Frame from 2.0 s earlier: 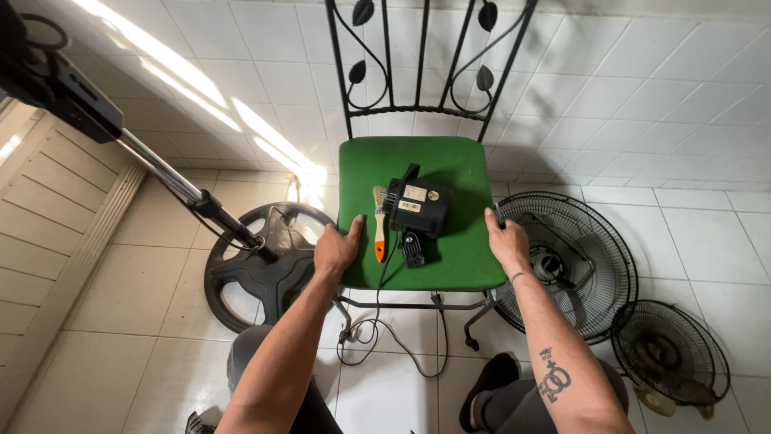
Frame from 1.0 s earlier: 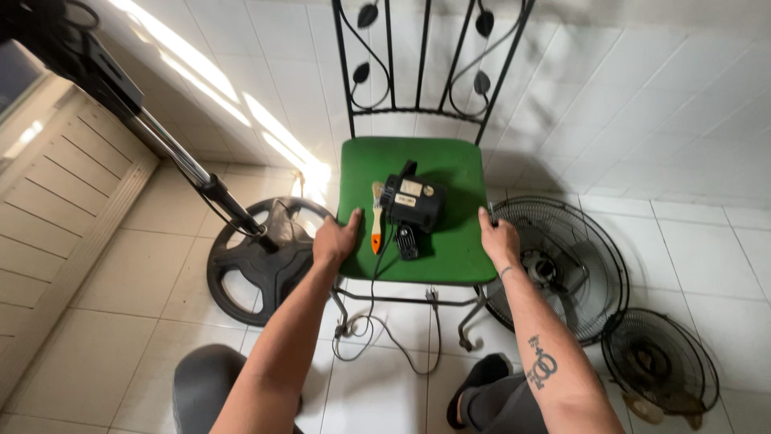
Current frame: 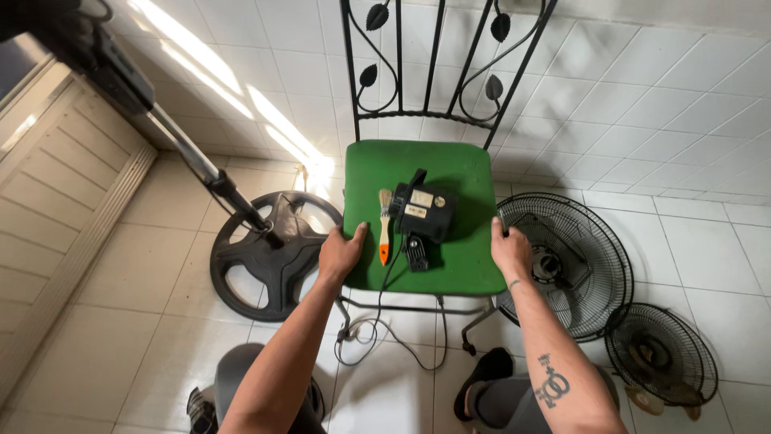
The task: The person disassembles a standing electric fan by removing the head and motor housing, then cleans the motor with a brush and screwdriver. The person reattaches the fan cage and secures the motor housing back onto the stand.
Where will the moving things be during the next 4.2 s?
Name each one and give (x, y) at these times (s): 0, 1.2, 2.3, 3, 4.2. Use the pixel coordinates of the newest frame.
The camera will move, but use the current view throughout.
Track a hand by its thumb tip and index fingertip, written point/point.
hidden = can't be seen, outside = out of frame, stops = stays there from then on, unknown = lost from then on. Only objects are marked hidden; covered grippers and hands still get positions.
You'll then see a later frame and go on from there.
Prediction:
orange-tipped wooden paintbrush: (384, 225) (379, 226) (400, 215) (451, 226) (447, 254)
black-handled screwdriver: (502, 225) (469, 228) (459, 249) stops
left hand: (365, 224)/(343, 227) (379, 245)/(372, 231) (405, 242)/(400, 221) (407, 269)/(406, 252) (382, 263)/(399, 232)
right hand: (497, 218)/(500, 236) (470, 234)/(475, 219) (477, 223)/(483, 214) (463, 254)/(460, 237) (460, 246)/(463, 240)

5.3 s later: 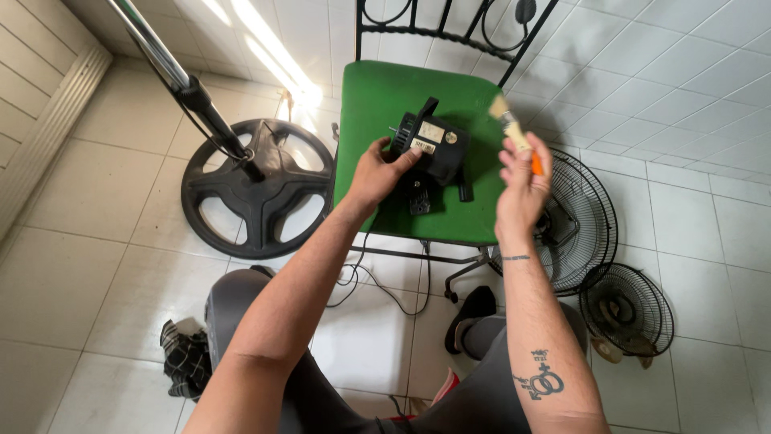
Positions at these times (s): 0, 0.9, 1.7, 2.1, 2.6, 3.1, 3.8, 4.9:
black fan motor housing: (430, 147) (458, 150) (436, 167) (420, 156) (403, 150) (409, 151) (416, 154) (413, 156)
orange-tipped wooden paintbrush: (516, 134) hidden (475, 118) (491, 159) (441, 133) (443, 177) stops
black-handled screwdriver: (464, 184) (464, 184) (464, 184) (464, 184) (464, 184) (482, 158) (456, 177) (437, 167)
left hand: (417, 151)/(388, 138) (458, 205)/(431, 128) (451, 205)/(431, 140) (441, 189)/(414, 129) (427, 184)/(395, 124) (430, 188)/(402, 128) (434, 192)/(411, 130) (433, 190)/(411, 134)
right hand: (524, 151)/(525, 135) (483, 155)/(484, 141) (476, 151)/(477, 132) (536, 160)/(512, 165) (448, 164)/(453, 146) (478, 178)/(492, 155) (474, 198)/(468, 173) (470, 187)/(469, 177)

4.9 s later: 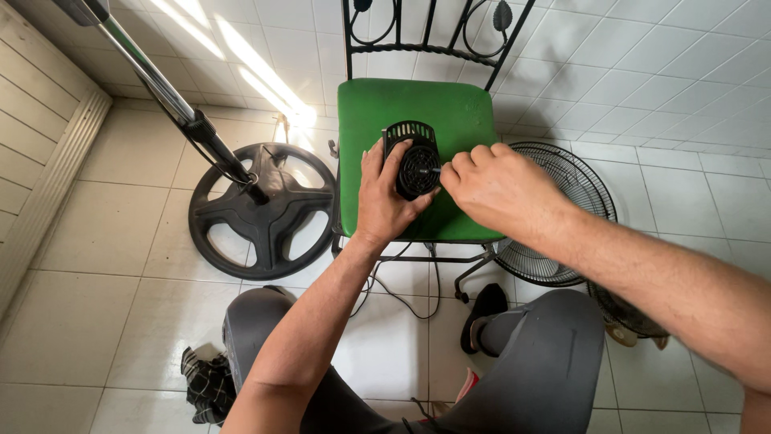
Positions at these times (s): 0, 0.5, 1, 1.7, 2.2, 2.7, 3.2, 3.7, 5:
black fan motor housing: (413, 163) (412, 164) (413, 161) (413, 162) (398, 153) (409, 173) (413, 175) (417, 181) (441, 180)
black-handled screwdriver: (438, 170) (444, 179) (426, 165) (424, 159) (487, 112) (455, 158) (462, 174) (472, 150) (475, 115)
left hand: (435, 193)/(409, 141) (434, 193)/(410, 144) (434, 190)/(407, 140) (434, 192)/(408, 140) (422, 176)/(372, 120) (430, 217)/(369, 132) (431, 222)/(368, 142) (434, 228)/(379, 152) (439, 235)/(411, 169)
right hand: (471, 186)/(470, 177) (459, 180)/(453, 173) (466, 172)/(454, 156) (452, 172)/(444, 154) (486, 126)/(485, 104) (446, 183)/(450, 164) (453, 182)/(462, 178) (461, 161)/(466, 165) (496, 173)/(464, 153)

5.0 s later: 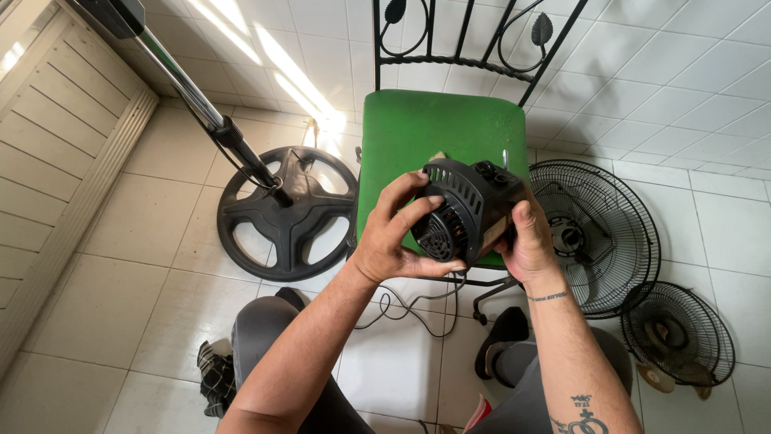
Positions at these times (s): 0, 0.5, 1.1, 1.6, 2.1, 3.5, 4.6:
black fan motor housing: (467, 210) (466, 208) (449, 191) (417, 185) (411, 185) (438, 192) (433, 186)
orange-tipped wooden paintbrush: hidden hidden hidden (478, 206) (497, 159) (497, 197) (471, 228)
black-handled screwdriver: (506, 160) (512, 162) (494, 160) (482, 198) (510, 178) (541, 176) (517, 194)
left hand: (461, 268)/(435, 199) (457, 256)/(434, 190) (438, 217)/(398, 151) (410, 210)/(359, 149) (432, 222)/(365, 153) (435, 224)/(422, 163) (430, 241)/(409, 156)
right hand: (527, 208)/(494, 179) (520, 201)/(499, 178) (507, 188)/(483, 187) (467, 209)/(487, 189) (497, 186)/(504, 182) (516, 194)/(520, 198) (502, 221)/(505, 223)

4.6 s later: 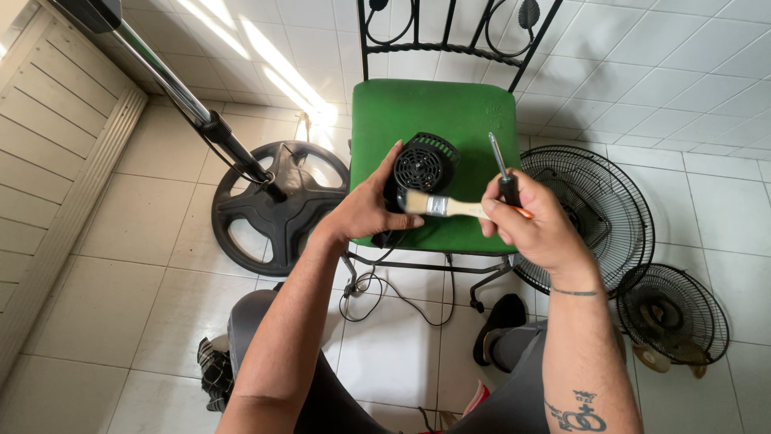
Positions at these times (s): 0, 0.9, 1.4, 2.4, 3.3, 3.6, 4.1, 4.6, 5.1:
black fan motor housing: (422, 170) (429, 174) (436, 175) (435, 179) (394, 149) (396, 148) (391, 143) (385, 134) (379, 129)
orange-tipped wooden paintbrush: (458, 207) (497, 184) (494, 196) (518, 157) (468, 151) (464, 154) (465, 174) (484, 159) (502, 155)
black-handled screwdriver: (504, 174) (543, 159) (551, 163) (578, 137) (475, 170) (475, 171) (504, 174) (516, 173) (532, 186)
left hand: (420, 224)/(398, 141) (393, 183)/(408, 144) (416, 207)/(415, 144) (420, 214)/(404, 147) (353, 149)/(384, 154) (354, 151)/(386, 152) (345, 142)/(387, 148) (339, 139)/(396, 154) (345, 138)/(390, 146)
right hand: (490, 201)/(492, 203) (517, 180)/(520, 178) (520, 188)/(522, 184) (541, 162)/(545, 162) (455, 176)/(479, 169) (470, 177)/(477, 172) (495, 189)/(492, 189) (495, 193)/(497, 188) (499, 190)/(511, 185)

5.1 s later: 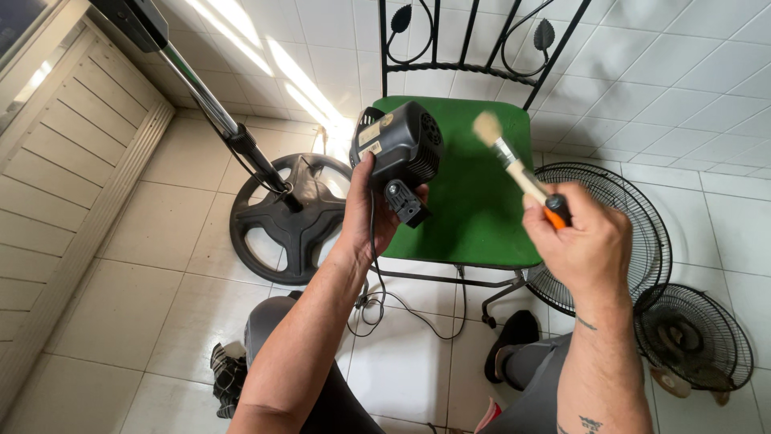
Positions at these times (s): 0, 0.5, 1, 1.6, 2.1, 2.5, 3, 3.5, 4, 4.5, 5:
black fan motor housing: (398, 145) (402, 146) (401, 146) (399, 142) (410, 150) (416, 152) (420, 154) (442, 171) (444, 196) (445, 212) (443, 205)
orange-tipped wooden paintbrush: (519, 171) (459, 205) (518, 165) (515, 165) (487, 202) (480, 197) (530, 167) (507, 194) (495, 199) (499, 205) (511, 191)
black-handled screwdriver: (549, 201) (492, 221) (548, 200) (540, 198) (537, 215) (529, 202) (589, 183) (567, 198) (537, 193) (538, 199) (542, 180)
left hand: (365, 153)/(407, 161) (369, 155)/(411, 159) (371, 156)/(410, 158) (366, 154)/(409, 161) (394, 166)/(398, 160) (415, 183)/(382, 159) (424, 197)/(375, 148) (428, 220)/(401, 149) (429, 228)/(439, 179) (424, 247)/(405, 176) (415, 235)/(402, 177)
right hand: (516, 205)/(528, 201) (490, 219)/(501, 213) (507, 201)/(521, 205) (519, 203)/(535, 202) (511, 216)/(525, 214) (516, 217)/(527, 220) (535, 197)/(540, 200) (539, 214)/(543, 210) (523, 212)/(530, 217) (520, 220)/(523, 217) (527, 201)/(537, 207)

